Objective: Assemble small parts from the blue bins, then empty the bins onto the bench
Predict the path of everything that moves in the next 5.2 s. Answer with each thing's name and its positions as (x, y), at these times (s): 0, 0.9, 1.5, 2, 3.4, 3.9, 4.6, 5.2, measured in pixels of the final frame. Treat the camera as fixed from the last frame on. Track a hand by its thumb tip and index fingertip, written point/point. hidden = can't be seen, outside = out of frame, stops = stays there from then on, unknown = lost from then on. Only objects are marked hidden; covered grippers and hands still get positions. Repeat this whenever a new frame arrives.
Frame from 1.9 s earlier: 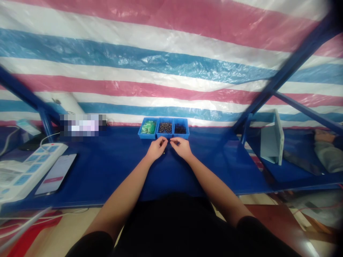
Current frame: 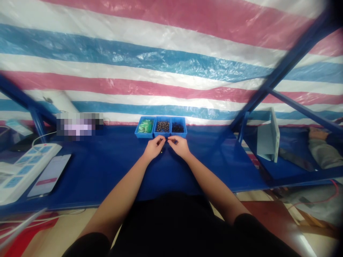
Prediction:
right hand: (170, 141)/(168, 139) (169, 142)/(168, 139) (169, 142)/(167, 139) (169, 142)/(167, 139) (161, 155)/(166, 152) (165, 151)/(167, 152) (166, 148)/(168, 149) (169, 144)/(166, 141)

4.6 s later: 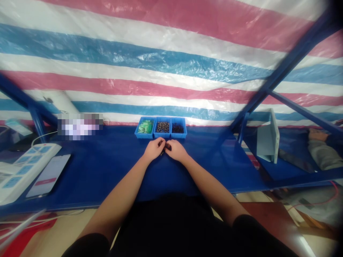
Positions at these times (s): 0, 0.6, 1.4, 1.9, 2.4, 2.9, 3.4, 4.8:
right hand: (166, 149)/(168, 149) (169, 144)/(167, 142) (171, 140)/(168, 139) (169, 143)/(167, 139) unknown

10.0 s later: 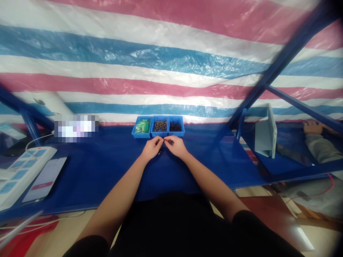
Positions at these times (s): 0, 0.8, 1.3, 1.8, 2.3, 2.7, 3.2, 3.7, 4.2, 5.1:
left hand: (163, 140)/(163, 143) (161, 139)/(161, 143) (157, 137)/(157, 142) (161, 140)/(161, 142) (163, 142)/(163, 142) stops

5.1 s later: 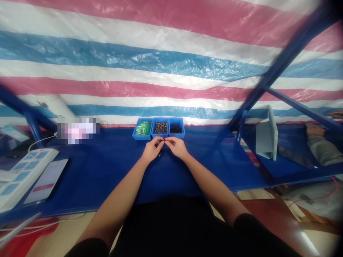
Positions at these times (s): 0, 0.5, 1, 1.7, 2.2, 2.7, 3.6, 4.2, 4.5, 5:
small dark assembly piece: (164, 141) (164, 141) (164, 141) (164, 141) (164, 141) (164, 141) (160, 139) (157, 139) (158, 140) (163, 143)
small brass and black part: (159, 156) (159, 156) (159, 156) (159, 156) (159, 156) (159, 156) (159, 156) (159, 156) (160, 153) (164, 143)
left hand: (164, 143)/(164, 141) (163, 142)/(164, 142) (163, 143)/(164, 142) (163, 142)/(163, 143) (163, 142)/(164, 142) (163, 142)/(164, 144) (160, 140)/(160, 145) (156, 138)/(155, 145) (158, 139)/(157, 145) (162, 144)/(164, 142)
right hand: (166, 142)/(165, 139) (166, 143)/(164, 140) (166, 142)/(165, 140) (166, 143)/(164, 141) (166, 143)/(164, 140) (166, 143)/(164, 140) (165, 142)/(164, 139) (161, 161)/(158, 156) (162, 155)/(159, 155) (167, 144)/(164, 143)

